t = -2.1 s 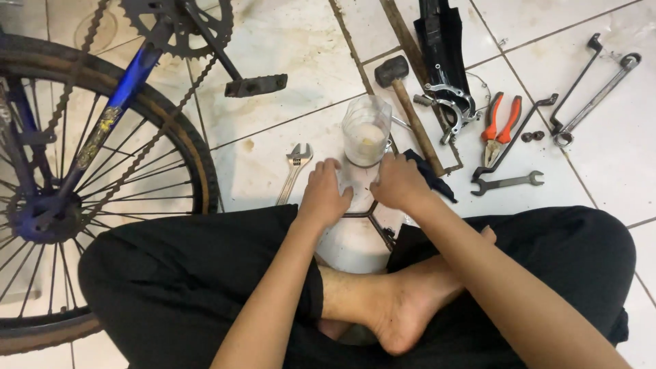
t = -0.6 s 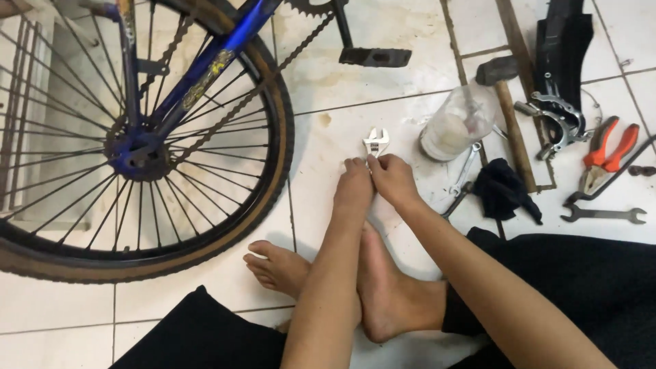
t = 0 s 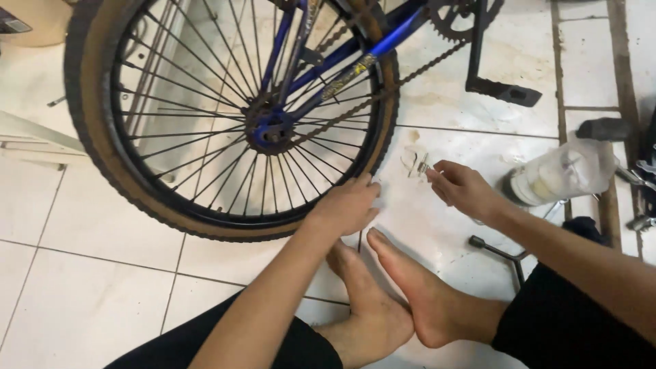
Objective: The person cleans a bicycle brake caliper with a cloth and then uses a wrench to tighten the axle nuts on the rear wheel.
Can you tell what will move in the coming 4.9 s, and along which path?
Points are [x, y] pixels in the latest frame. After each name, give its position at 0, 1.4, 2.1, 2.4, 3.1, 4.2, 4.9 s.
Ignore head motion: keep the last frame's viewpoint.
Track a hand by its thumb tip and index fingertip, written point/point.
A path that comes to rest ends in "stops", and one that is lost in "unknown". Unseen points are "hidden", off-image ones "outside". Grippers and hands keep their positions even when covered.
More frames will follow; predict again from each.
silver adjustable wrench: [435, 174] [257, 56] [269, 68] [274, 76] [266, 67] [267, 63] [257, 65]
left hand: [374, 210]/[372, 198] [178, 192]/[197, 173] [184, 194]/[201, 179] [185, 195]/[204, 181] [185, 195]/[201, 182] [183, 191]/[200, 181] [188, 189]/[207, 180]
right hand: [430, 168]/[432, 187] [323, 129]/[337, 130] [316, 144]/[339, 149] [325, 138]/[342, 149] [318, 140]/[337, 148] [313, 142]/[337, 153] [320, 144]/[345, 156]

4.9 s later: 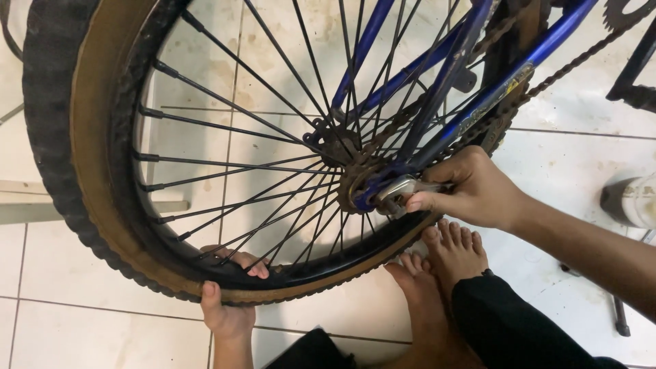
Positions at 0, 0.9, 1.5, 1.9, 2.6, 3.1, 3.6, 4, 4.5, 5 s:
left hand: [209, 281]/[226, 249] [210, 284]/[225, 254] [203, 288]/[221, 259] stops
right hand: [407, 207]/[435, 214] [427, 211]/[431, 194] [411, 204]/[426, 209] [404, 207]/[429, 199] [440, 195]/[430, 177] [443, 173]/[419, 143] [443, 141]/[433, 119] [442, 138]/[429, 132] [442, 137]/[423, 126] [429, 137]/[424, 127]

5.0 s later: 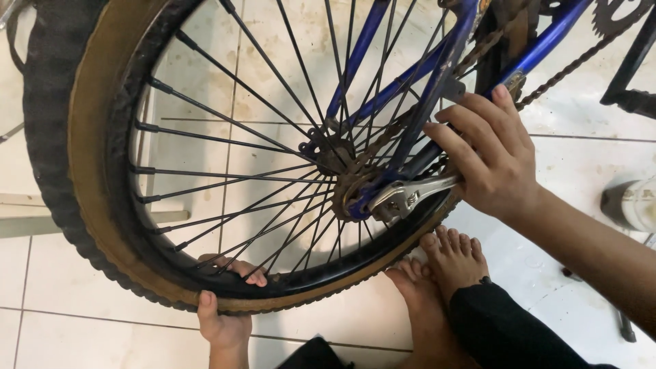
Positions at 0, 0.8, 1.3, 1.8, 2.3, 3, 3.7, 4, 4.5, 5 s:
right hand: [436, 136]/[429, 126] [431, 141]/[435, 129] [436, 140]/[430, 128] [434, 134]/[428, 127] [447, 129]/[438, 123] [464, 136]/[444, 125] [443, 179]/[464, 172] [444, 190]/[459, 175] [433, 209]/[452, 208] [428, 213]/[457, 211]

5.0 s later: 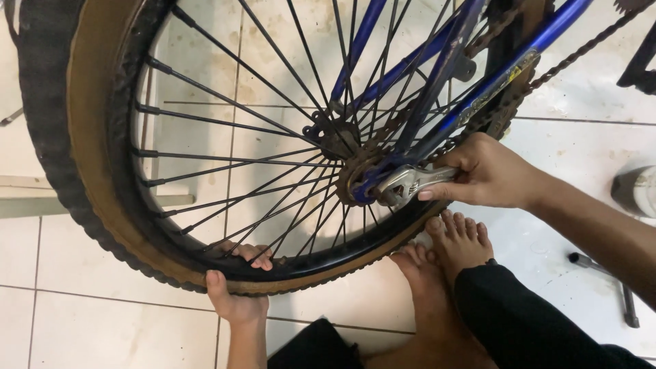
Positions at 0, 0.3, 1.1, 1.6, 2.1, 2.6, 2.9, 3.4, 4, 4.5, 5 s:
silver adjustable wrench: [430, 178] [429, 183] [439, 178] [455, 176] [441, 137] [441, 144] [437, 141] [444, 135] [452, 116] [468, 104] [474, 105]
left hand: [209, 272]/[232, 247] [211, 272]/[237, 256] [213, 262]/[223, 244] [213, 264]/[220, 241] [205, 263]/[212, 241] [206, 266]/[217, 243] [200, 262]/[209, 237] [202, 265]/[211, 242] [208, 269]/[219, 249] stops
right hand: [426, 198]/[454, 195] [421, 203]/[449, 202] [435, 193]/[453, 188] [461, 193]/[475, 178] [462, 147]/[510, 97] [461, 153]/[501, 102] [423, 249]/[431, 219] [423, 252]/[431, 220] [428, 252]/[434, 220] [524, 41]/[516, 18] outside

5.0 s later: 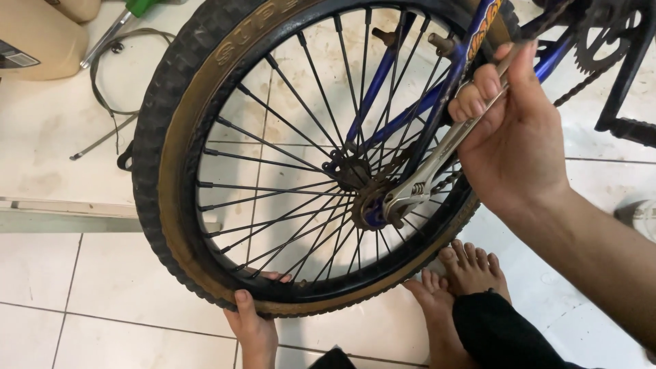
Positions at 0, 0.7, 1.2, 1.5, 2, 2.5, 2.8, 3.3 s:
silver adjustable wrench: [451, 144] [452, 147] [446, 151] [438, 155] [439, 161] [452, 151] [459, 153] [475, 159]
left hand: [240, 288]/[248, 270] [236, 288]/[243, 268] [238, 290]/[244, 270] [244, 295]/[243, 263] [249, 289]/[249, 263] [250, 282]/[254, 264] [254, 287]/[260, 266] [248, 305]/[257, 287]
right hand: [536, 49]/[505, 58] [528, 40]/[518, 82] [539, 36]/[499, 80] [533, 31]/[491, 83] [545, 38]/[493, 84] [571, 36]/[514, 78] [574, 55]/[531, 99] [599, 70]/[560, 109]

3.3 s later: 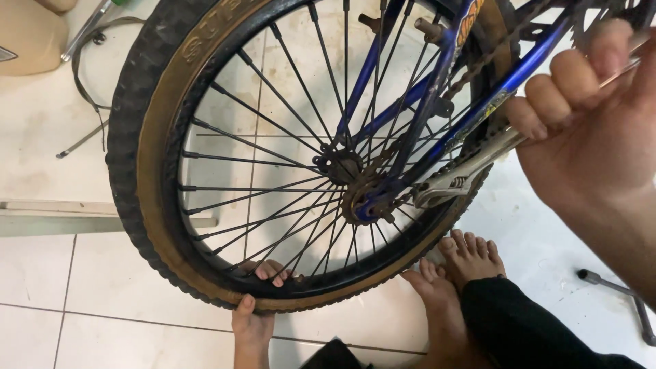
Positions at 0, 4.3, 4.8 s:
silver adjustable wrench: [502, 145] [483, 180] [483, 180]
right hand: outside/[613, 84] outside outside

